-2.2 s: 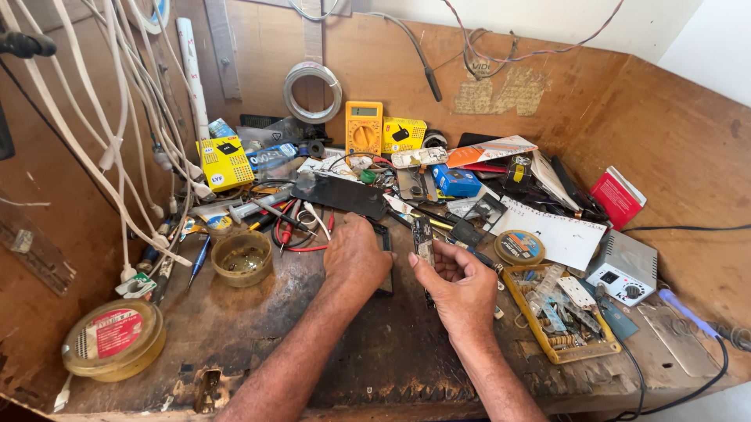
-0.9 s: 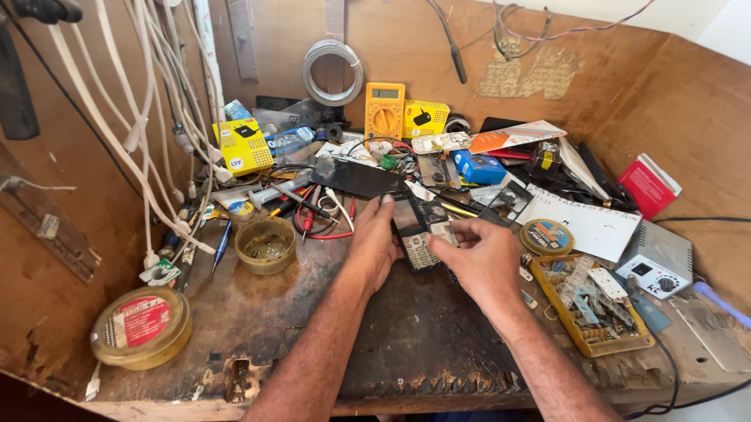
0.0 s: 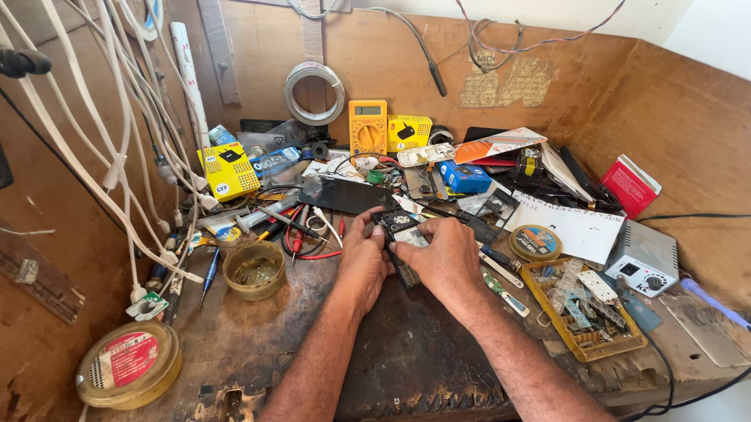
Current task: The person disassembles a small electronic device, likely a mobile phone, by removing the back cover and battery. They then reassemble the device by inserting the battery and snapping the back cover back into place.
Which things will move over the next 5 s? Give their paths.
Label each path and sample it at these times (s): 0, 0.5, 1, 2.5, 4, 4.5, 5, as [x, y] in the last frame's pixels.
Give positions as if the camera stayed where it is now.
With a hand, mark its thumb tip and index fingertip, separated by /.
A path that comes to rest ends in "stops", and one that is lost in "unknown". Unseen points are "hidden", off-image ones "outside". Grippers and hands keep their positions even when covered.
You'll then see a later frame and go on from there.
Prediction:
phone circuit board: [402, 234] [403, 233] [403, 233] [399, 245] [396, 246] [396, 249] [412, 256]
left hand: [378, 225]/[383, 207] [381, 226]/[385, 208] [380, 227]/[386, 209] [395, 232]/[376, 205] [404, 240]/[376, 207] [394, 227]/[382, 207] [413, 240]/[404, 213]
right hand: [396, 249]/[419, 239] [392, 243]/[415, 236] [391, 240]/[415, 238] [428, 257]/[422, 260] [415, 262]/[419, 267] [419, 259]/[422, 269] [430, 226]/[437, 232]

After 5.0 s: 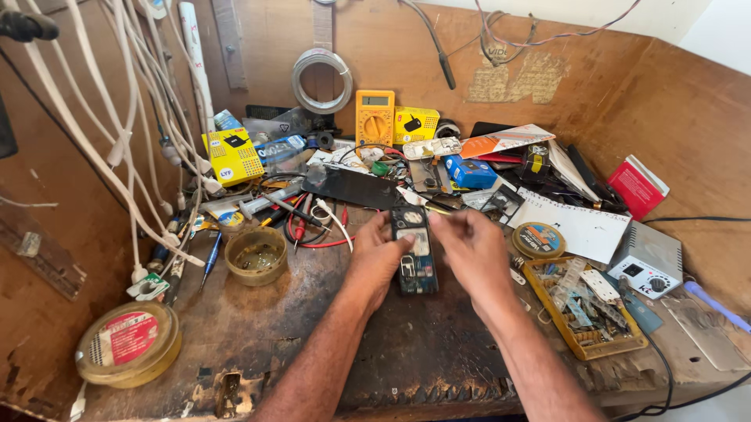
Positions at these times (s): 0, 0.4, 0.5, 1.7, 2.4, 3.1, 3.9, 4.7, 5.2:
black phone front housing with keypad: [414, 252] [416, 259] [416, 260] [399, 238] [407, 244] [406, 242] [404, 244] [392, 240] [401, 233]
phone circuit board: [413, 250] [416, 256] [416, 256] [399, 236] [407, 241] [406, 240] [404, 242] [394, 237] [402, 229]
black phone back housing: [501, 205] [501, 205] [501, 205] [501, 205] [501, 205] [497, 219] [467, 197] [427, 235] [403, 229]
left hand: [414, 233]/[407, 207] [416, 240]/[402, 206] [419, 240]/[417, 209] [403, 230]/[390, 198] [407, 233]/[402, 208] [404, 230]/[401, 208] [403, 223]/[402, 214] [408, 221]/[385, 207] [357, 198]/[389, 206]
right hand: [433, 220]/[440, 227] [405, 211]/[410, 218] [404, 211]/[408, 216] [420, 248]/[422, 240] [509, 222]/[485, 199] [519, 225]/[488, 204] [473, 207]/[477, 199] [411, 269]/[440, 242] [395, 255]/[413, 228]

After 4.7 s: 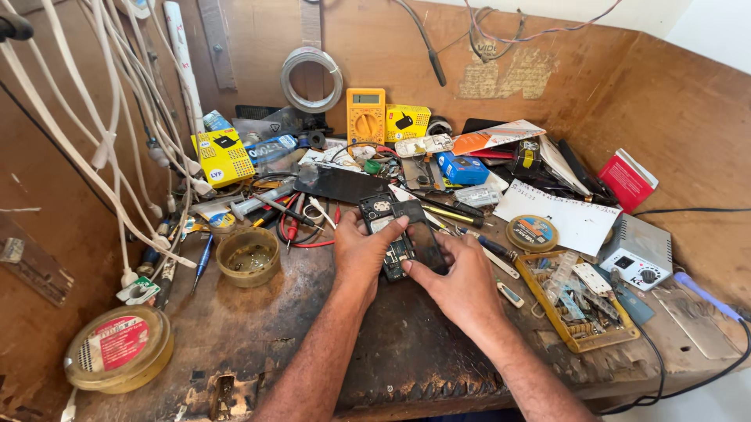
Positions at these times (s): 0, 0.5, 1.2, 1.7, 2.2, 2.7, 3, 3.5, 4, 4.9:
black phone front housing with keypad: [386, 240] [395, 232] [395, 235] [395, 239] [391, 242] [400, 248] [401, 249] [426, 217] [398, 205] [417, 206]
phone circuit board: [388, 237] [396, 229] [394, 231] [395, 236] [390, 237] [398, 244] [400, 245] [427, 212] [398, 200] [417, 201]
black phone back housing: [420, 234] [396, 229] [394, 233] [396, 238] [391, 241] [398, 246] [400, 247] [425, 214] [397, 203] [416, 204]
left hand: [402, 220]/[379, 207] [350, 199]/[382, 205] [360, 201]/[383, 207] [388, 214]/[383, 199] [375, 201]/[380, 203] [386, 203]/[390, 202] [388, 204]/[393, 202] [425, 241]/[427, 230] [398, 225]/[403, 215] [413, 225]/[410, 218]
right hand: [406, 268]/[434, 240] [389, 255]/[407, 228] [385, 265]/[411, 228] [386, 270]/[413, 224] [386, 264]/[409, 238] [396, 198]/[399, 206] [395, 198]/[405, 206] [445, 173]/[446, 183] [407, 231]/[400, 228] [425, 230]/[418, 225]

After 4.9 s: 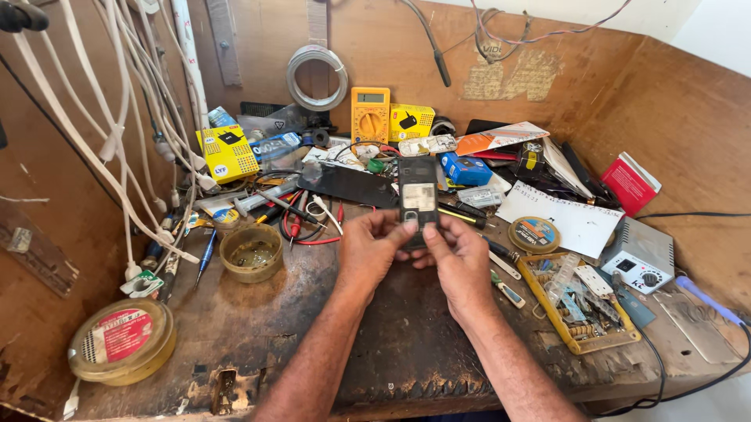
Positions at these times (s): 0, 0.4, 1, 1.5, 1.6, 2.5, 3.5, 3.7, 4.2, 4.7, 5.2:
black phone front housing with keypad: [419, 204] [398, 231] [405, 225] [419, 223] [429, 219] [406, 219] [407, 226] [403, 225] [419, 221] [423, 217] [417, 205]
phone circuit board: [419, 199] [395, 229] [402, 224] [416, 223] [426, 218] [409, 222] [412, 226] [408, 224] hidden hidden hidden
black phone back housing: [419, 202] [398, 230] [405, 224] [419, 222] [429, 217] [406, 218] [407, 224] [403, 224] hidden hidden hidden
left hand: [415, 223]/[412, 216] [378, 203]/[373, 186] [383, 216]/[377, 195] [390, 209]/[386, 203] [402, 219]/[393, 214] [387, 205]/[366, 178] [387, 207]/[393, 203] [382, 207]/[388, 203] [404, 254]/[428, 218] [416, 247]/[411, 214] [395, 222]/[403, 214]
right hand: [427, 228]/[420, 223] [436, 228]/[433, 214] [428, 231]/[437, 203] [458, 219]/[463, 203] [457, 218]/[467, 197] [431, 230]/[424, 219] [432, 212]/[434, 208] [422, 206]/[427, 205] [440, 208]/[425, 203] [443, 215]/[436, 199] [430, 220]/[420, 216]

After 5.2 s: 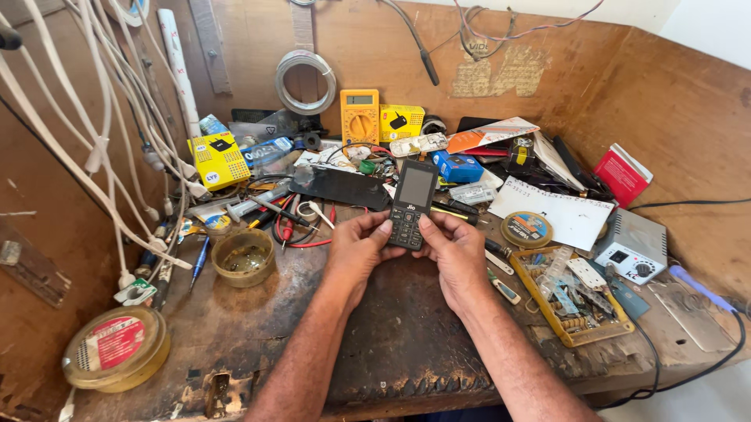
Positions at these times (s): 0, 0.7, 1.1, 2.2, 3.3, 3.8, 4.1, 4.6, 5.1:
black phone front housing with keypad: [412, 205] [408, 204] [389, 214] [409, 222] [427, 232] [380, 225] [415, 241] [393, 237] [404, 245]
green and white toothbrush: [499, 285] [499, 285] [460, 242] [387, 218] [450, 205] [431, 224] [432, 209] [435, 207] [397, 220]
left hand: [390, 222]/[398, 214] [389, 224]/[393, 213] [372, 211]/[378, 205] [390, 239]/[395, 215] [427, 234]/[410, 226] [378, 186]/[375, 185] [419, 226]/[419, 212] [404, 236]/[406, 215] [409, 243]/[408, 214]
right hand: [425, 219]/[415, 215] [421, 219]/[412, 219] [451, 250]/[466, 243] [407, 238]/[393, 213] [458, 212]/[451, 213] [417, 226]/[416, 232] [435, 216]/[434, 203] [437, 226]/[436, 195] [419, 251]/[401, 221]

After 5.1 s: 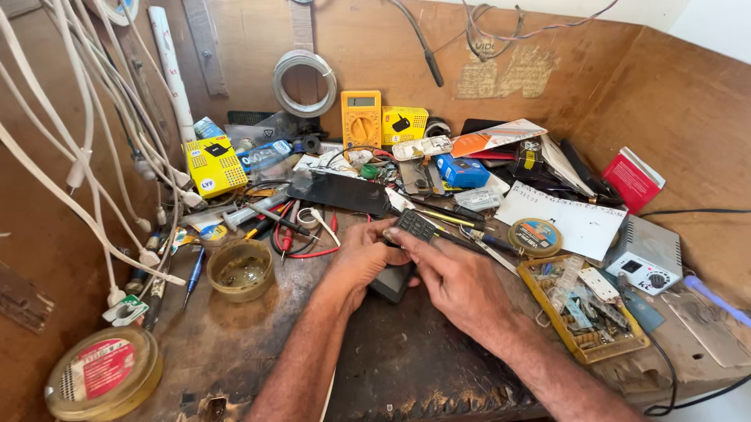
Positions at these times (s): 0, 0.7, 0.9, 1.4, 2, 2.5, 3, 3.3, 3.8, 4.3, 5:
black phone front housing with keypad: [401, 256] [396, 257] [397, 257] [393, 258] [391, 254] [394, 257] [399, 257] [397, 260] [394, 248] [375, 247] [380, 246]
green and white toothbrush: [397, 241] [413, 242] [406, 244] [420, 236] [416, 241] [427, 234] [396, 233] [418, 220] [425, 229] [371, 254] [375, 234]
left hand: [407, 254]/[405, 223] [406, 255]/[410, 234] [406, 255]/[410, 233] [403, 256]/[410, 236] [399, 251]/[406, 232] [400, 256]/[411, 234] [403, 256]/[411, 232] [401, 263]/[414, 236] [375, 210]/[407, 219] [370, 207]/[390, 214] [376, 208]/[401, 198]
right hand: [417, 263]/[399, 232] [431, 261]/[410, 227] [428, 266]/[406, 235] [430, 250]/[409, 223] [430, 259]/[408, 228] [435, 245]/[423, 218] [423, 260]/[400, 224] [431, 233]/[414, 203] [434, 243]/[427, 214] [398, 271]/[369, 249] [415, 262]/[386, 232]

